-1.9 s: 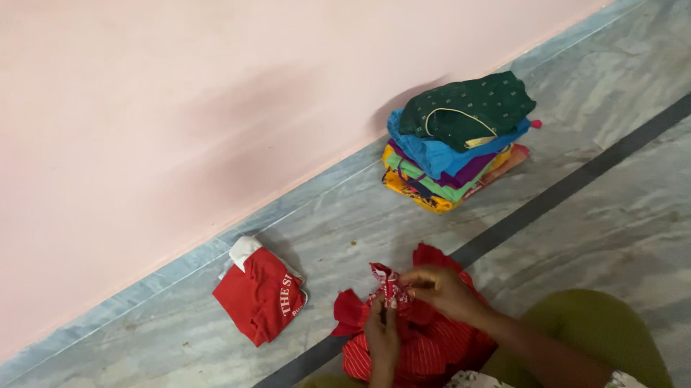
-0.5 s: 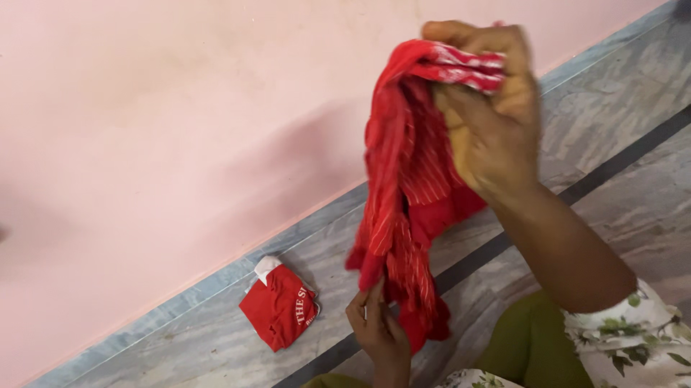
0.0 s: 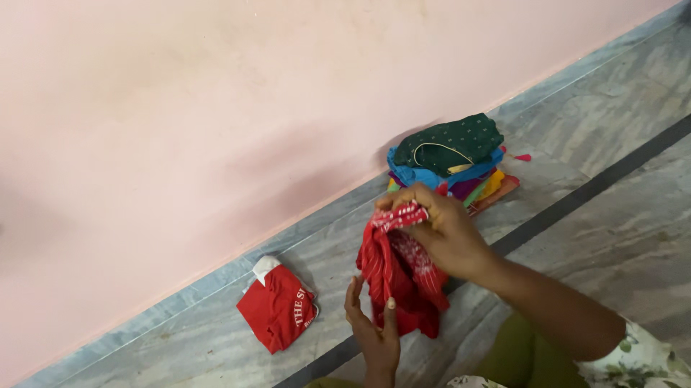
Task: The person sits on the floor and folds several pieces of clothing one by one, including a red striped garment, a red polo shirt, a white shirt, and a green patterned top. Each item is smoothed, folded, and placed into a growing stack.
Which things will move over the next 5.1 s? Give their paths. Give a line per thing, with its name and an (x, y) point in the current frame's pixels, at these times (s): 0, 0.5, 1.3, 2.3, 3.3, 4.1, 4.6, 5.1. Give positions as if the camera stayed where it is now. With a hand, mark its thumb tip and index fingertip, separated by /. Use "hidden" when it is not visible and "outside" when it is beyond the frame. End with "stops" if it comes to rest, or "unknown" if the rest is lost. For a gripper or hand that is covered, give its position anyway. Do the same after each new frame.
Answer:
red striped garment: (405, 275) (413, 296) (420, 282) (429, 285) (427, 269) (468, 274) (489, 269) (533, 251)
left hand: (390, 301)/(354, 281) (397, 321)/(388, 315) (401, 319)/(390, 309) (368, 319)/(365, 316) (443, 332)/(398, 296) (480, 333)/(465, 313) (490, 330)/(453, 305) (462, 332)/(450, 311)
right hand: (400, 223)/(392, 207) (416, 270)/(407, 255) (446, 243)/(441, 232) (475, 228)/(474, 214) (464, 262)/(457, 241) (500, 286)/(513, 263) (562, 267)/(573, 247) (671, 241)/(674, 226)

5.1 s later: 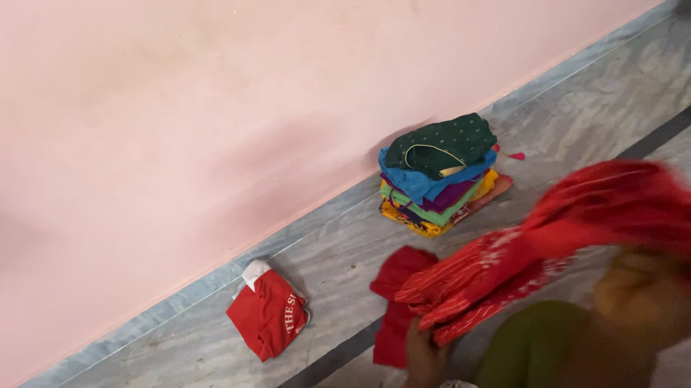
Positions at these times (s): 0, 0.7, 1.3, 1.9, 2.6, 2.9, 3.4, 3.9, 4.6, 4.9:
red striped garment: (518, 253) (481, 232) (373, 298) (364, 304) (366, 299) (362, 301) (364, 300) (361, 305) (359, 299) (364, 297)
left hand: (449, 333)/(438, 313) (330, 253)/(333, 244) (328, 336)/(332, 326) (339, 322)/(317, 335) (372, 319)/(354, 312) (409, 323)/(402, 308) (406, 360)/(396, 353) outside/(407, 358) (391, 347)/(388, 344) (381, 347)/(387, 347)
right hand: (651, 245)/(655, 229) outside (480, 341)/(454, 332) (438, 387)/(400, 371) (429, 298)/(414, 287) (417, 283)/(410, 273) (436, 323)/(414, 300) (469, 385)/(435, 380) (392, 327)/(381, 302) (404, 367)/(385, 342)

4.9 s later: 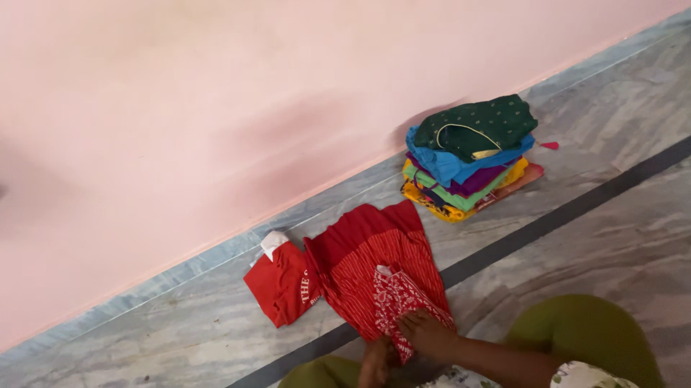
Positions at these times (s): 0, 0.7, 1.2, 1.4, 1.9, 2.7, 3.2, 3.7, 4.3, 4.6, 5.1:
red striped garment: (378, 278) (386, 290) (402, 280) (401, 287) (407, 309) (402, 288) (456, 231) (474, 120) (465, 134) stops
left hand: (392, 328)/(397, 328) (330, 297)/(313, 295) (423, 296)/(416, 272) (410, 297)/(412, 287) (342, 298)/(374, 301) (367, 287)/(363, 287) (379, 289)/(375, 288) (393, 302)/(383, 295) (392, 308)/(381, 302) (390, 308)/(380, 301) (288, 297)/(251, 315)
right hand: (415, 349)/(398, 324) (428, 369)/(430, 364) (427, 369)/(432, 363) (430, 371)/(436, 366) (405, 275)/(401, 250) (395, 314)/(381, 289) (475, 217)/(475, 188) (462, 161)/(452, 121) (454, 187)/(448, 141) (443, 197)/(440, 155) (435, 320)/(422, 295)

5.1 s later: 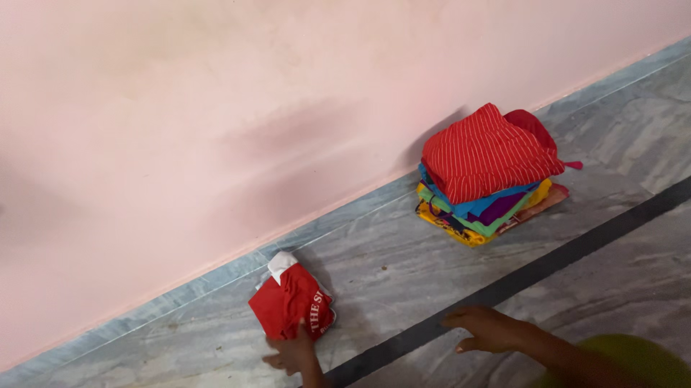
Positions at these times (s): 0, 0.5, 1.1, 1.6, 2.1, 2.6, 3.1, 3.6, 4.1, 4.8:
red polo shirt with white collar: (292, 301) (301, 303) (425, 348) (433, 331) (434, 326) (435, 327) (435, 341) (433, 309) (439, 333) (413, 304)
left hand: (302, 320)/(263, 339) (324, 309)/(328, 314) (406, 361)/(379, 338) (371, 325)/(361, 310) (408, 354)/(392, 344) (419, 324)/(406, 316) (406, 315)/(411, 311) (312, 329)/(317, 317) (300, 334)/(301, 315) (401, 377)/(376, 372)
right hand: (459, 352)/(444, 324) (452, 349)/(440, 323) (449, 357)/(435, 316) (453, 283)/(454, 269) (440, 328)/(433, 316) (425, 331)/(422, 324) (440, 342)/(425, 324) (559, 257)/(544, 247) (604, 220)/(587, 201) (442, 327)/(435, 310)

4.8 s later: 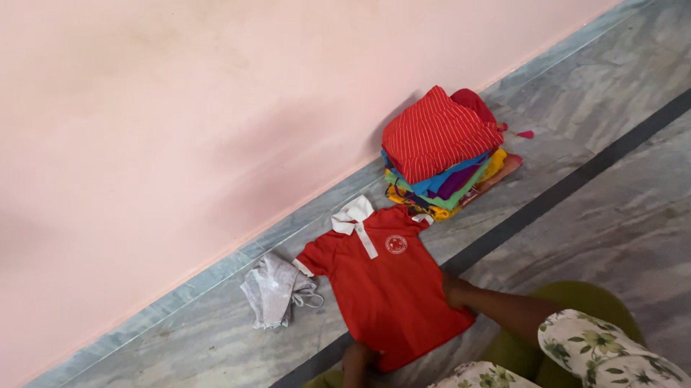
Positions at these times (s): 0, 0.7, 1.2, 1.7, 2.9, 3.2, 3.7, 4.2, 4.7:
red polo shirt with white collar: (389, 282) (377, 271) (377, 273) (397, 289) (396, 294) stops
left hand: (387, 353)/(364, 352) (352, 333)/(344, 303) (341, 329)/(341, 318) (357, 334)/(353, 333) (368, 358)/(364, 351) (369, 352)/(363, 351) (373, 356)/(369, 350) (334, 304)/(320, 319) (333, 317)/(321, 305)
right hand: (419, 300)/(412, 285) (445, 267)/(425, 260) (443, 263)/(450, 266) (448, 277)/(461, 274) (460, 301)/(453, 284) (448, 296)/(463, 290) (447, 298)/(463, 291) (445, 240)/(464, 222) (443, 240)/(461, 229)

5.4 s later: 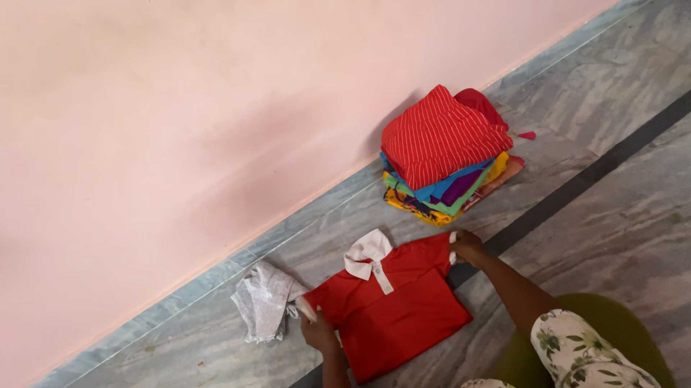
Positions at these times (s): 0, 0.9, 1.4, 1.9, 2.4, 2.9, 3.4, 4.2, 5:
red polo shirt with white collar: (391, 304) (397, 307) (414, 307) (407, 315) (409, 315) (408, 315) (375, 268) (401, 301) (439, 117)
left hand: (318, 302)/(308, 305) (350, 306)/(327, 312) (372, 306)/(359, 303) (362, 300)/(379, 308) (368, 310)/(355, 305) (388, 315)/(359, 309) (352, 291)/(338, 279) (385, 316)/(389, 322) (372, 303)/(364, 298)
right hand: (443, 246)/(447, 244) (418, 270)/(429, 258) (432, 258)/(432, 240) (388, 344)/(385, 325) outside/(434, 373) (405, 293)/(416, 266) (410, 273)/(404, 233) (409, 328)/(396, 301) (459, 115)/(464, 122)

